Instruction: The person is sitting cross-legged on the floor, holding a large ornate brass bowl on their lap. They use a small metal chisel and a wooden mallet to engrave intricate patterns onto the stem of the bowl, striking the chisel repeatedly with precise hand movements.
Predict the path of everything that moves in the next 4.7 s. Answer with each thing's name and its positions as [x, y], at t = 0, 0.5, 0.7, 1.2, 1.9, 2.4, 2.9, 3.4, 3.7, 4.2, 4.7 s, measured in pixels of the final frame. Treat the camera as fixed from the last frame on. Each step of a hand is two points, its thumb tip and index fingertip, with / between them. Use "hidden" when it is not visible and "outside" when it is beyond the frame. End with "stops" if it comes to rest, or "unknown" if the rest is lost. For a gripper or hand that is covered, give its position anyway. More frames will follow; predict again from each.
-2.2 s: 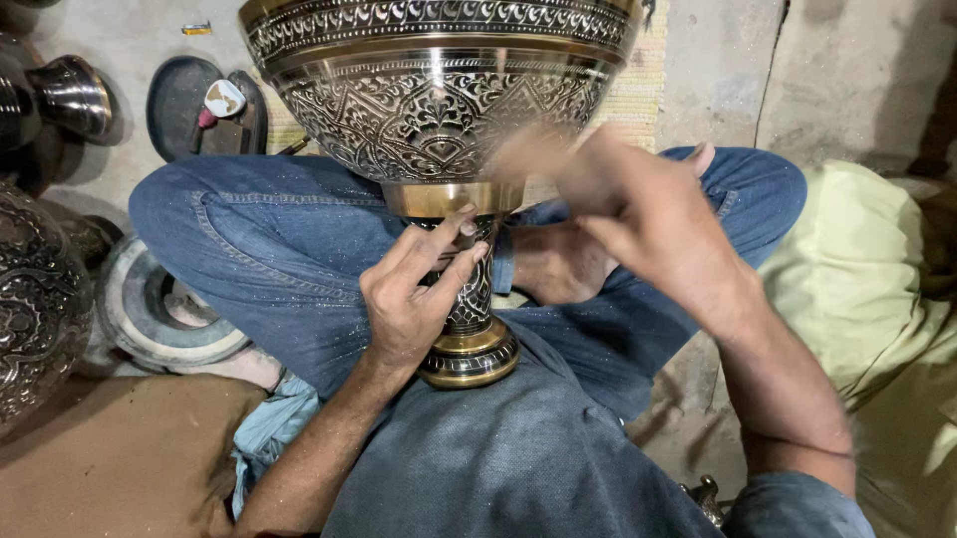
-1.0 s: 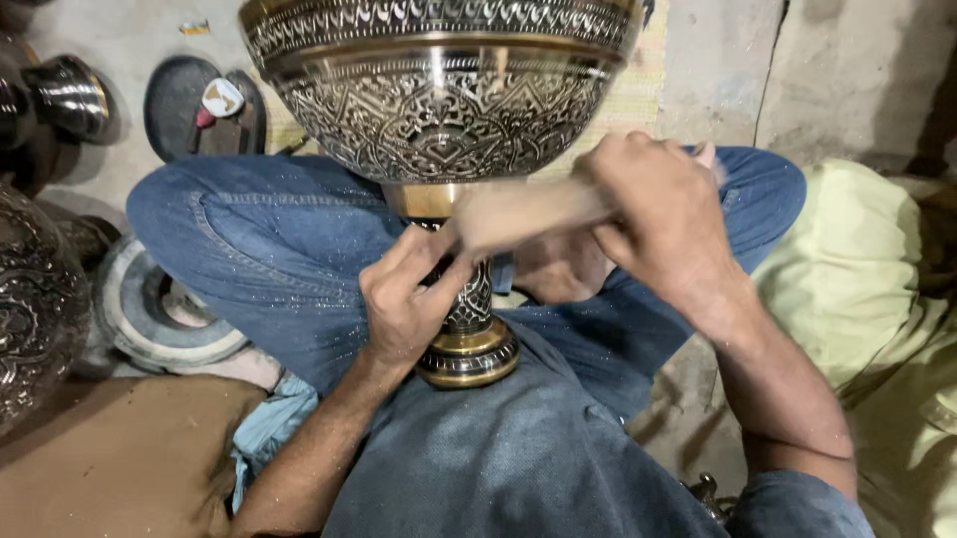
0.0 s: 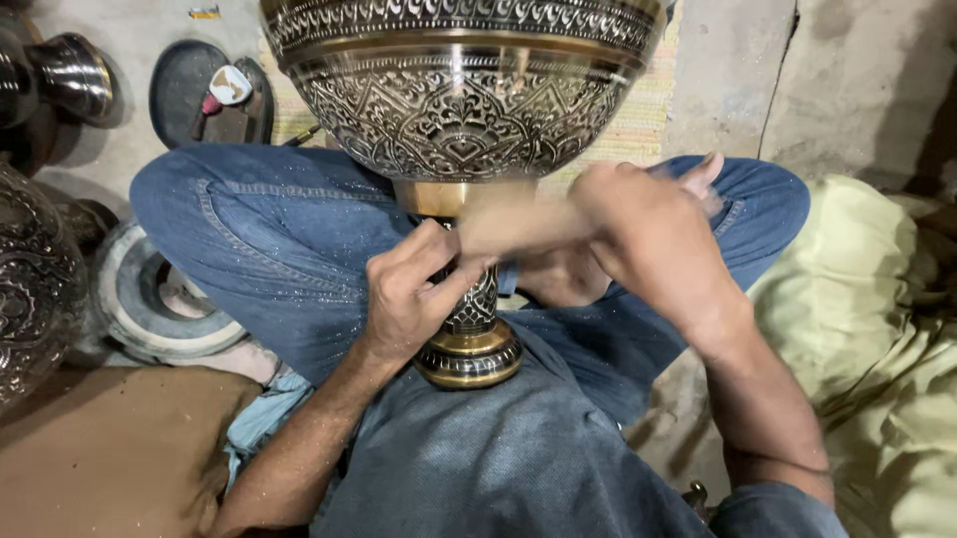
wooden mallet stick: [576, 217] [586, 224] [580, 220] [583, 224] [611, 193] [590, 197] [599, 168] [567, 205] [582, 221] [583, 214] [581, 225]
right hand: [592, 240]/[588, 200] [590, 244]/[588, 204] [592, 244]/[591, 205] [594, 249]/[596, 206] [596, 205]/[597, 165] [593, 229]/[598, 176] [578, 234]/[585, 174] [579, 242]/[573, 191] [589, 246]/[584, 204] [582, 246]/[590, 189] [594, 239]/[586, 200]

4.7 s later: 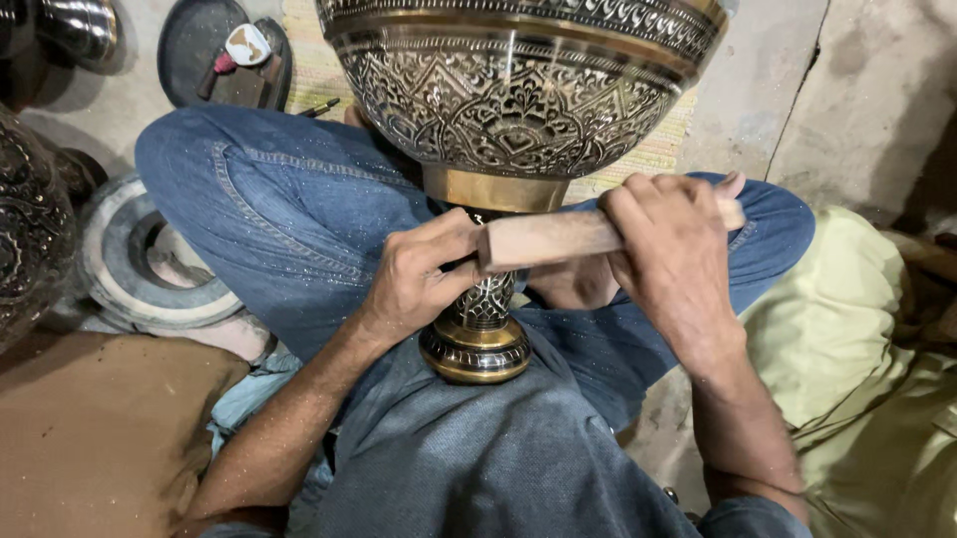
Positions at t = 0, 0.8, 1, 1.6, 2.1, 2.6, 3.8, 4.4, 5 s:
wooden mallet stick: [604, 232] [605, 226] [618, 207] [622, 208] [616, 215] [630, 199] [614, 221] [610, 211] [719, 138]
left hand: [495, 267]/[501, 238] [496, 265]/[500, 238] [492, 256]/[488, 216] [496, 257]/[492, 216] [492, 256]/[493, 212] [494, 264]/[501, 219] [485, 257]/[496, 216] [482, 245]/[486, 203] [491, 248]/[490, 206]
right hand: [614, 248]/[615, 207] [616, 245]/[623, 210] [624, 236]/[630, 177] [625, 216]/[628, 188] [632, 229]/[631, 196] [624, 231]/[633, 182] [633, 240]/[630, 200] [631, 230]/[631, 180] [616, 188]/[631, 185]

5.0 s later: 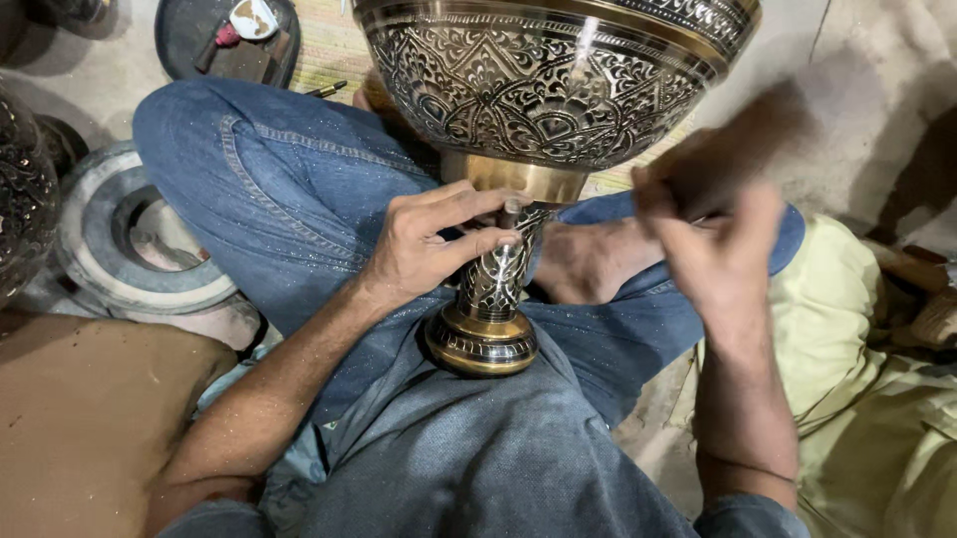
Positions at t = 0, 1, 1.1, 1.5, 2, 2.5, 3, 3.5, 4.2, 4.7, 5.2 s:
large engraved brass bowl with stem: [541, 102] [541, 102] [541, 102] [541, 102] [541, 102] [541, 102] [541, 102] [541, 102] [529, 85] [522, 87] [527, 98]
wooden mallet stick: [743, 142] [686, 152] [633, 208] [641, 190] [629, 209] [631, 213] [660, 210] [619, 216] [795, 33] [671, 90] [721, 95]
left hand: [503, 240]/[505, 197] [507, 242]/[514, 200] [504, 242]/[512, 195] [500, 239]/[504, 200] [500, 239]/[507, 205] [498, 239]/[514, 201] [499, 245]/[519, 202] [483, 232]/[495, 208] outside outside outside
right hand: [635, 186]/[650, 184] [630, 196]/[656, 173] [648, 230]/[649, 189] [629, 232]/[637, 187] [640, 230]/[641, 187] [646, 224]/[641, 192] [639, 223]/[649, 184] [630, 246]/[636, 206] [713, 38]/[746, 9] [701, 50]/[652, 49] [743, 41]/[702, 66]

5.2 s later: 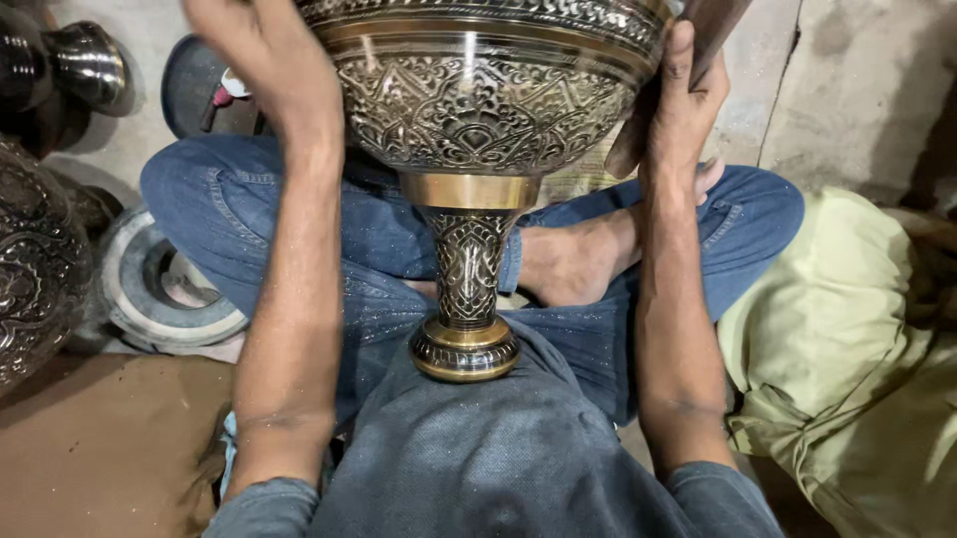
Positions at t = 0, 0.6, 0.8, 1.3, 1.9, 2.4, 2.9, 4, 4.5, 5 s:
wooden mallet stick: [680, 72] [606, 241] [609, 242] [606, 257] [625, 238] [598, 251] [598, 260] [580, 265] [569, 266] [592, 248]
left hand: outside [495, 291]/[485, 265] [485, 284]/[473, 251] [486, 293]/[474, 262] [489, 290]/[474, 262] [490, 292]/[478, 260] [486, 291]/[476, 263] [486, 296]/[476, 278] [487, 296]/[479, 269] [486, 295]/[480, 266]
right hand: [685, 17]/[659, 46] [605, 263]/[605, 203] [610, 266]/[604, 202] [612, 275]/[607, 218] [615, 266]/[624, 229] [604, 274]/[623, 231] [603, 271]/[609, 233] [582, 278]/[590, 238] [562, 275]/[576, 232] [565, 272]/[582, 226]

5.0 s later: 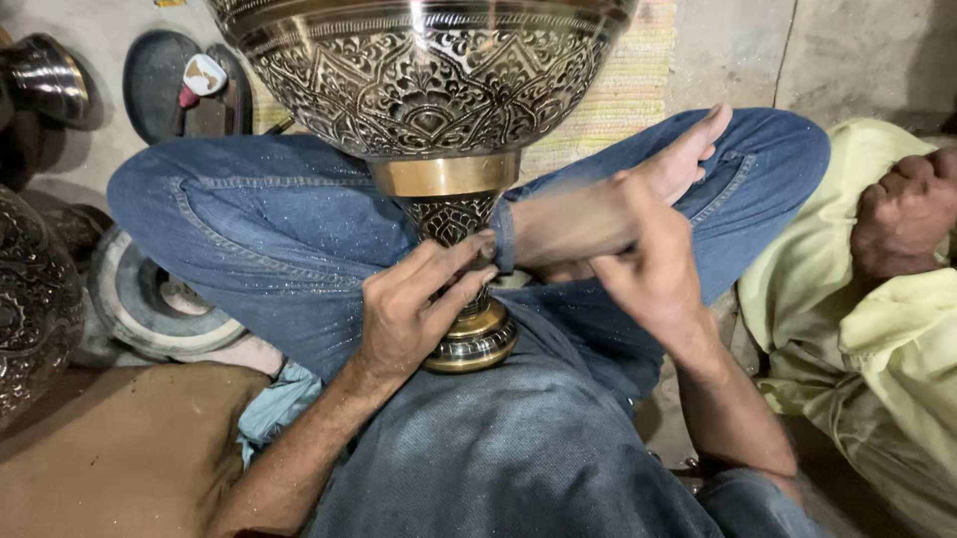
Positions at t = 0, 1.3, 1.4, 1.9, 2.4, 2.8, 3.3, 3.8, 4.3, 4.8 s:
wooden mallet stick: [589, 221] [564, 244] [579, 225] [560, 252] [566, 254] [557, 242] [560, 259] [569, 225] [588, 212] [551, 248]
left hand: [481, 279]/[472, 249] [480, 287]/[481, 252] [482, 286]/[482, 251] [484, 284]/[466, 264] [482, 290]/[484, 252] [481, 294]/[483, 257] [483, 297]/[477, 269] [475, 293]/[467, 262] stops
right hand: [562, 249]/[575, 197] [547, 250]/[568, 206] [549, 245]/[569, 200] [570, 256]/[568, 215] [580, 266]/[573, 222] [570, 261]/[575, 231] [565, 266]/[563, 217] [585, 241]/[575, 189] [541, 241]/[544, 205] [561, 259]/[550, 220]

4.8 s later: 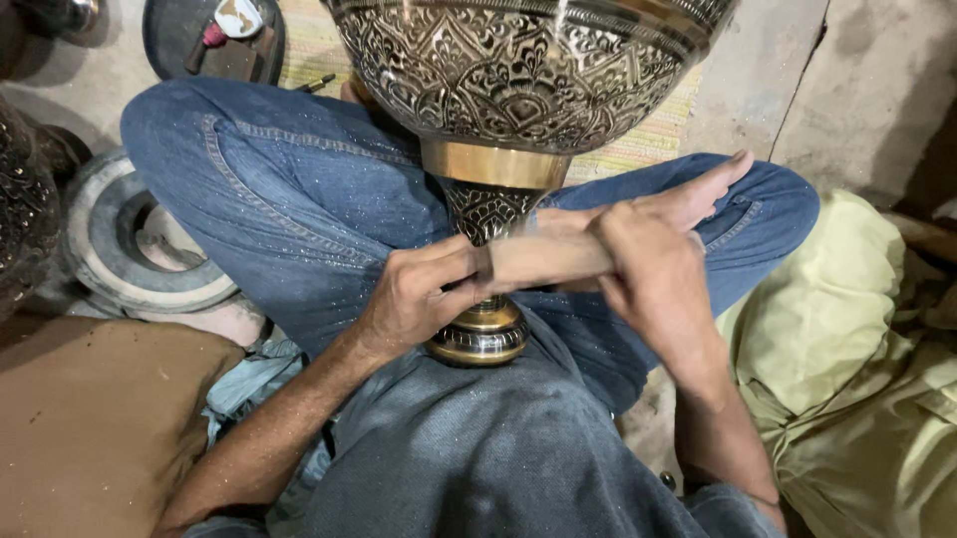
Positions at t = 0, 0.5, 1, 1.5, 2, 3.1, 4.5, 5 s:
wooden mallet stick: [583, 256] [592, 252] [589, 222] [599, 224] [641, 200] [600, 215] [595, 231] [675, 178]
small metal chisel: [505, 263] [498, 264] [492, 265] [495, 258] [497, 250] [497, 254] hidden [488, 246]
left hand: [496, 289]/[503, 254] [500, 295]/[505, 261] [493, 284]/[489, 251] [491, 280]/[493, 242] [494, 281]/[497, 242] [488, 280]/[498, 242] [484, 273]/[489, 239] [486, 273]/[493, 233]
right hand: [589, 267]/[590, 228] [585, 254]/[591, 201] [580, 236]/[573, 168] [610, 234]/[601, 206] [600, 225]/[604, 196] [582, 233]/[596, 189] [601, 238]/[599, 193] [623, 199]/[625, 159]

